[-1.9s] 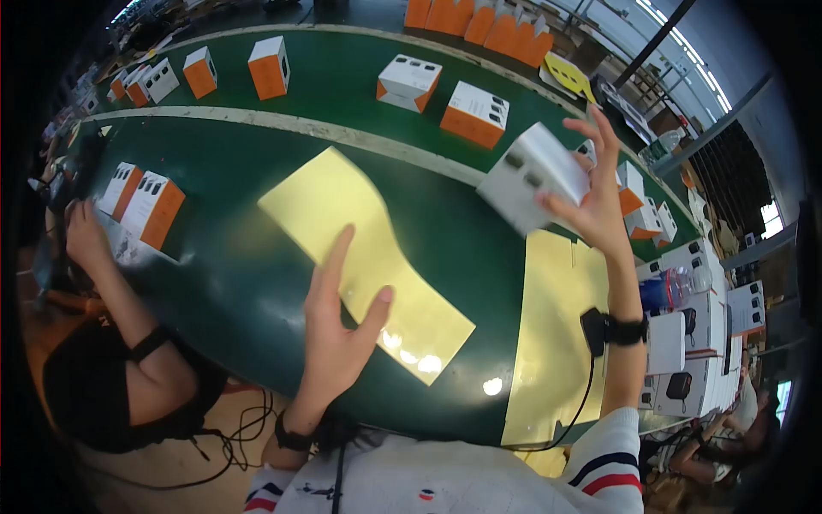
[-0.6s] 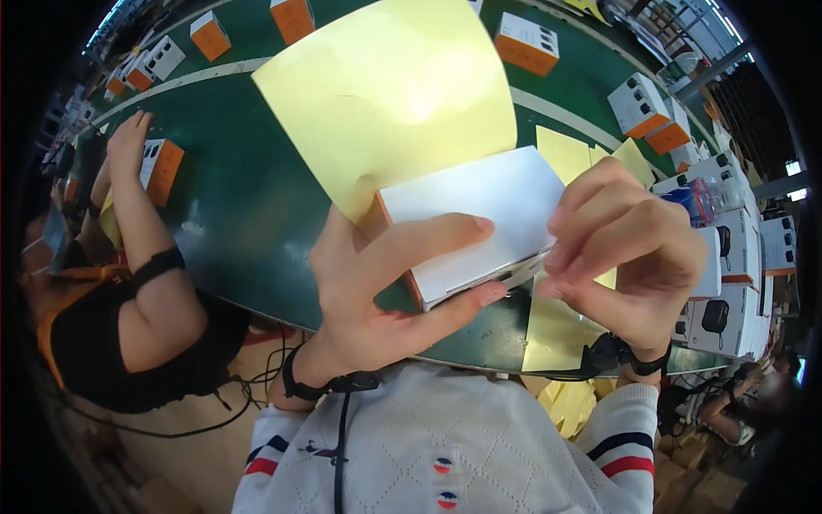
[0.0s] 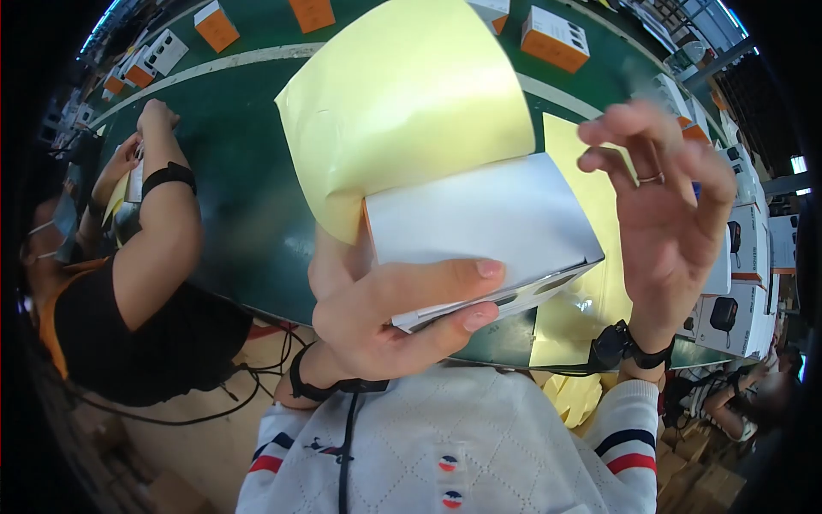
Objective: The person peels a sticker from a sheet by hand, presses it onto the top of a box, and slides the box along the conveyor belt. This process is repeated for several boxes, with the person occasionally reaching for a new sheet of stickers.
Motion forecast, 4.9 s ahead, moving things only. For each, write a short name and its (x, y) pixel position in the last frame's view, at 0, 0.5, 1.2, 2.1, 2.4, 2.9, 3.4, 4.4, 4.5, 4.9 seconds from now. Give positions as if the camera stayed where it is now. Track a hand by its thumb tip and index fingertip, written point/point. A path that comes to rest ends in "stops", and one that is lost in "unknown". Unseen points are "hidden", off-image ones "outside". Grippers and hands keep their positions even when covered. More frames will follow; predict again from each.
yellow sticker sheet: (408, 128) (425, 218) (376, 156) (385, 121) (385, 124) (343, 91) (364, 71) (391, 71) (395, 66) (349, 94)
white and orange box: (478, 242) (502, 358) (476, 277) (492, 266) (501, 266) (493, 199) (463, 203) (470, 216) (467, 209) (399, 190)
left hand: (479, 302)/(496, 266) (477, 361)/(474, 365) (472, 304)/(419, 199) (498, 316)/(448, 145) (513, 330)/(477, 166) (520, 306)/(435, 158) (481, 255)/(456, 194) (477, 260)/(456, 190) (462, 264)/(428, 185) (379, 183)/(343, 120)
right hand: (637, 320)/(676, 119) (619, 351)/(680, 278) (571, 374)/(726, 131) (572, 352)/(640, 97) (564, 316)/(627, 102) (606, 209)/(589, 76) (610, 295)/(601, 248) (530, 209)/(531, 173) (522, 187)/(540, 101) (442, 265)/(348, 165)

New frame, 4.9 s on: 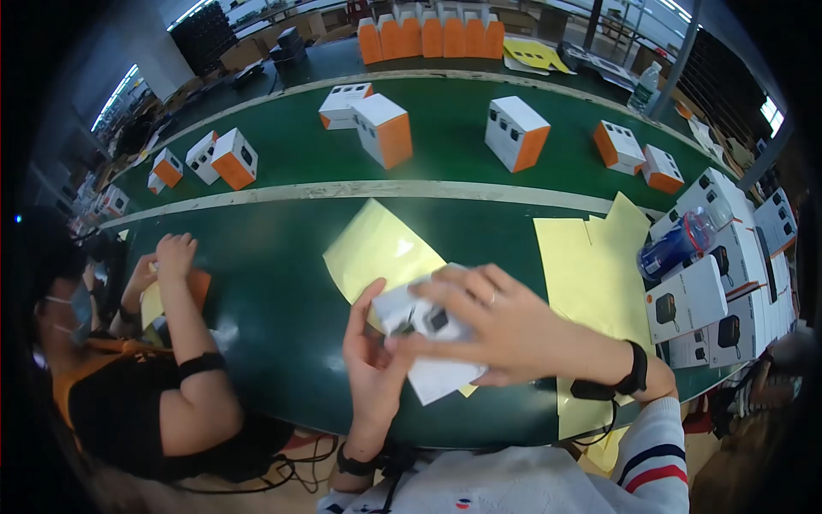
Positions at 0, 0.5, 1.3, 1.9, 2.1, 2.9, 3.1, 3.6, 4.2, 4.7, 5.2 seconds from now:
yellow sticker sheet: (383, 263) (349, 316) (468, 348) (484, 360) (473, 354) (393, 331) (397, 329) (385, 338) (409, 342) (399, 319) (421, 297)
white and orange box: (434, 334) (450, 132) (540, 164) stops
white and orange box: (381, 128) (381, 128) (381, 128) (381, 128) (381, 128) (381, 128) (381, 128) (381, 128) (381, 128) (568, 145) (541, 270)
left hand: (419, 333)/(381, 282) (342, 336)/(284, 298) (471, 371)/(474, 340) (477, 374)/(482, 339) (459, 362)/(466, 328) (388, 344)/(396, 312) (383, 340)/(397, 309) (393, 354)/(384, 303) (386, 333)/(396, 290) (371, 322)/(304, 287) (473, 346)/(421, 260)
right hand: (474, 379)/(397, 328) (439, 169)/(430, 138) (537, 355)/(518, 340) (549, 366)/(543, 359) (535, 360)/(532, 357) (476, 343)/(451, 327) (474, 339)/(453, 328) (473, 345)/(444, 327) (477, 351)/(456, 336) (566, 150)/(571, 89) (553, 308)/(583, 158)

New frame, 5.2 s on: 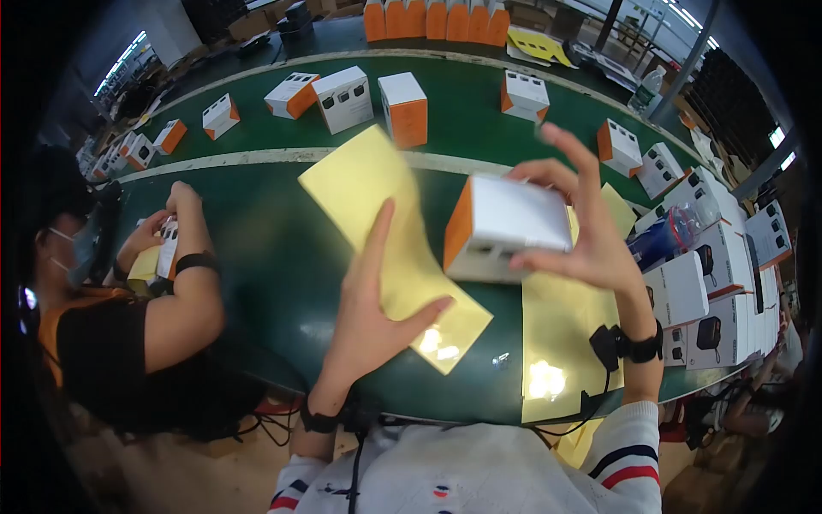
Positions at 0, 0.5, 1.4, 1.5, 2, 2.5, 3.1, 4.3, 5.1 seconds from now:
yellow sticker sheet: (392, 238) (410, 270) (392, 267) (391, 266) (402, 240) (335, 276) (446, 276) (442, 265) (380, 212)
white and orange box: (507, 229) (479, 342) (454, 332) (458, 331) (445, 316) (564, 134) (604, 156) stops
left hand: (437, 292)/(395, 204) (480, 361)/(478, 315) (460, 354)/(447, 297) (461, 354)/(451, 300) (449, 314)/(433, 259) (327, 265)/(271, 218) (413, 303)/(439, 296) (414, 312)/(429, 352) (402, 317)/(423, 326)
right hand: (515, 263)/(547, 125) (564, 344)/(556, 325) (492, 334)/(509, 315) (488, 341)/(498, 303) (476, 372)/(440, 281) (555, 135)/(570, 117) (479, 281)/(493, 234) (462, 323)/(466, 306) (438, 309)/(431, 293)

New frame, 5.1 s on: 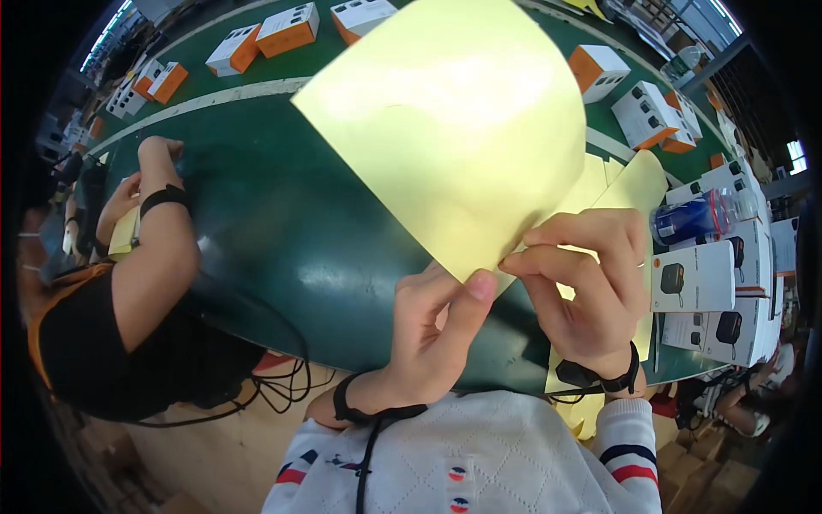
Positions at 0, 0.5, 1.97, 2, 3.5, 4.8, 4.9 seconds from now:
yellow sticker sheet: (456, 141) (449, 180) (470, 245) (463, 243) (296, 199) (300, 185) (305, 174)
white and orange box: (597, 71) (597, 71) (647, 117) (648, 116) (315, 352) (336, 304) (350, 272)
left hand: (485, 281)/(499, 290) (477, 270)/(489, 246) (405, 245)/(361, 178) (399, 247)/(368, 179) (374, 327)/(357, 225) (380, 315)/(358, 215) (356, 278)/(350, 201)
right hand: (516, 271)/(523, 253) (500, 262)/(495, 235) (636, 85)/(673, 59) (637, 84)/(675, 59) (445, 317)/(454, 302) (418, 365)/(367, 253) (410, 318)/(370, 202)

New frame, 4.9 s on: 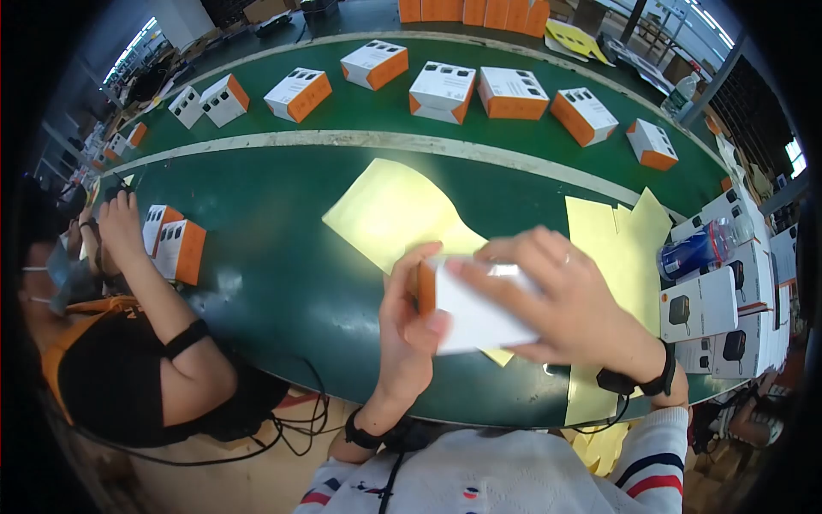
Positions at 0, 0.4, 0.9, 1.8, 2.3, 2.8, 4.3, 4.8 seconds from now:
yellow sticker sheet: (401, 225) (365, 275) (458, 293) (530, 313) (519, 303) (528, 319) (343, 334) (309, 333)
white and orange box: (475, 303) (537, 122) (656, 168) stops
white and orange box: (225, 99) (225, 99) (225, 99) (225, 99) (225, 99) (225, 99) (225, 99) (274, 89)
left hand: (449, 313)/(433, 250) (350, 274)/(283, 237) (467, 301)/(453, 278) (516, 319)/(518, 299) (488, 311)/(506, 284) (501, 320)/(515, 288) (299, 332)/(316, 303) (285, 325)/(272, 293)
right hand: (489, 344)/(468, 253) (561, 115)/(568, 117) (503, 282)/(502, 256) (566, 335)/(566, 321) (611, 310)/(629, 286) (587, 311)/(610, 259) (329, 74)/(302, 0) (295, 95)/(253, 30)

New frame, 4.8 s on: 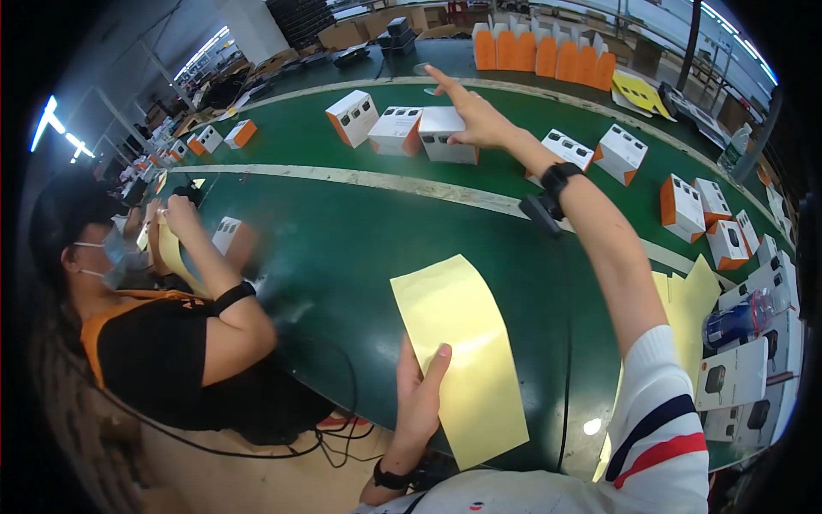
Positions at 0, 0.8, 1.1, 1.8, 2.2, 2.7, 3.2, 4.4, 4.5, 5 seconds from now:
yellow sticker sheet: (465, 357) (510, 303) (486, 304) (423, 294) (412, 298) (390, 293) (361, 292) (299, 310) (297, 317) (270, 301)
white and orange box: (447, 134) (536, 394) (503, 419) (435, 404) (408, 409) (392, 399) (374, 391) (470, 167) (470, 167) hidden
white and orange box: (352, 117) (352, 117) (352, 117) (352, 117) (352, 117) (352, 117) (352, 117) (352, 117) (352, 117) (325, 136)
left hand: (447, 346)/(431, 317) (525, 429)/(507, 369) (502, 438)/(484, 378) (447, 426)/(427, 361) (421, 422)/(407, 341) (408, 417)/(395, 338) (384, 416)/(366, 336) (286, 303)/(297, 285) (289, 302)/(300, 287) (263, 292)/(270, 274)
right hand: (452, 142)/(428, 71) (613, 445)/(735, 206) (551, 451)/(667, 203) (469, 415)/(526, 183) (446, 409)/(514, 175) (403, 409)/(444, 181) (386, 360)/(427, 171) (462, 136)/(416, 82) (416, 112)/(356, 91) (358, 139)/(297, 83)

